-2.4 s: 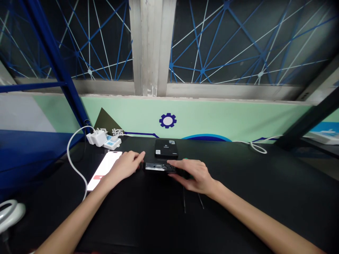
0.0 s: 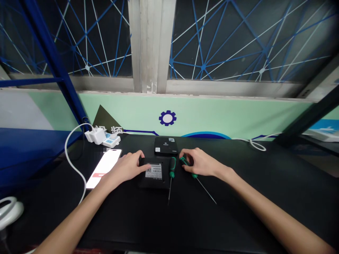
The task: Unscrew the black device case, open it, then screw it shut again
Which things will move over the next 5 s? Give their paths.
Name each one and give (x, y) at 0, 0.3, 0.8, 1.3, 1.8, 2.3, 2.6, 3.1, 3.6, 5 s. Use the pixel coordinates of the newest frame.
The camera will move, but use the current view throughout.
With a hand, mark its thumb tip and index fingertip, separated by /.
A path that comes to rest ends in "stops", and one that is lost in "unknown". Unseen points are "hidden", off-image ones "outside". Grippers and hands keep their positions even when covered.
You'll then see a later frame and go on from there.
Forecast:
green and black screwdriver: (195, 176) (186, 160) (177, 149) (166, 148) (164, 152) stops
left hand: (151, 165)/(143, 161) (146, 161)/(143, 161) stops
right hand: (186, 166)/(182, 162) (183, 146)/(183, 142) (185, 142)/(192, 136) (166, 147)/(166, 147) (160, 157)/(165, 158) (163, 154)/(162, 159) (161, 157)/(167, 161) (163, 154)/(164, 160) (161, 156)/(168, 160) (163, 154)/(167, 159)

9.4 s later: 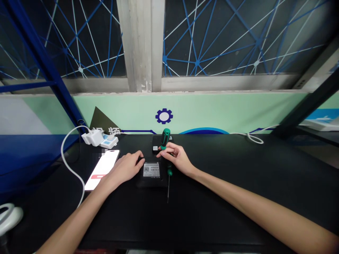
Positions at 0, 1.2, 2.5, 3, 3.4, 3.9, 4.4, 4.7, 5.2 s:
black device case with a large white label: (152, 172) (152, 172) (152, 172) (152, 172) (152, 172) (151, 176) (149, 180) (150, 178) (151, 177)
green and black screwdriver: (163, 147) (164, 149) (170, 154) (166, 157) (168, 156) (171, 153) stops
left hand: (145, 159)/(143, 161) (144, 159)/(143, 161) (145, 159)/(144, 159) (145, 160)/(149, 158) (145, 160)/(148, 159) (147, 161)/(142, 163) (144, 164)/(133, 168) stops
right hand: (160, 153)/(162, 155) (161, 153)/(160, 155) (165, 149)/(159, 156) (160, 153)/(160, 159) (163, 152)/(162, 158) (167, 149)/(166, 154) stops

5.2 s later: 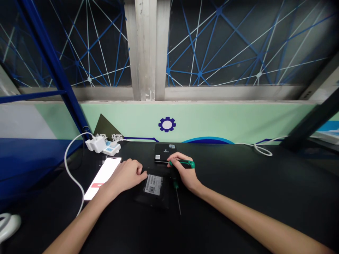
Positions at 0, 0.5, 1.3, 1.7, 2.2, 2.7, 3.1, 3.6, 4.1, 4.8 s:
green and black screwdriver: (173, 163) (177, 164) (182, 163) (179, 162) (170, 158) (168, 160) stops
left hand: (144, 172)/(134, 177) (146, 170)/(146, 170) (149, 171)/(147, 171) stops
right hand: (170, 158)/(169, 163) (175, 156)/(174, 165) (178, 151)/(178, 164) (174, 151)/(176, 164) (161, 159)/(165, 160) (160, 163)/(163, 160) (160, 163)/(160, 161) (159, 169)/(168, 167) (160, 168)/(168, 168) (163, 164)/(161, 169)

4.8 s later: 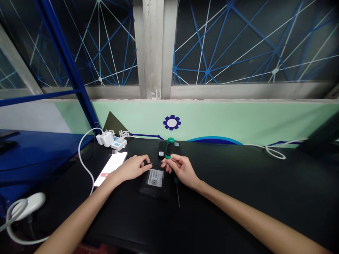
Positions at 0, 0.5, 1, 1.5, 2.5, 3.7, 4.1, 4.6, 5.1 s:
green and black screwdriver: (168, 157) (167, 158) (168, 157) (168, 157) (168, 156) (170, 156) (168, 156) (171, 154) (177, 155)
right hand: (165, 159)/(163, 164) (162, 164)/(170, 164) (163, 162)/(167, 165) (163, 162)/(163, 165) (164, 162)/(164, 164) (163, 165)/(167, 164) (163, 163)/(167, 163) (167, 159)/(167, 160) (170, 155)/(168, 155)

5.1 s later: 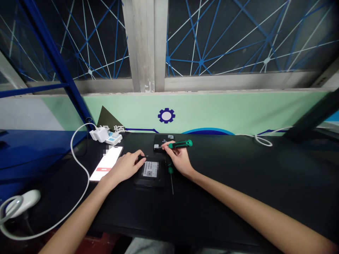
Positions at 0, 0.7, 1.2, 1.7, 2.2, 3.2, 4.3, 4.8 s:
green and black screwdriver: (172, 146) (165, 154) (166, 155) (169, 152) (169, 152) (177, 155) (168, 150) (166, 150)
left hand: (145, 158)/(144, 159) (146, 159)/(148, 154) (146, 159)/(148, 158) (145, 163)/(136, 164) (140, 164)/(131, 173) (143, 159)/(132, 171) (138, 143)/(123, 155) (138, 147)/(124, 156)
right hand: (164, 146)/(163, 147) (162, 151)/(159, 155) (162, 152)/(161, 158) (164, 147)/(164, 154) (165, 147)/(165, 153) (175, 143)/(177, 154) (162, 149)/(161, 152) (158, 153)/(161, 150)

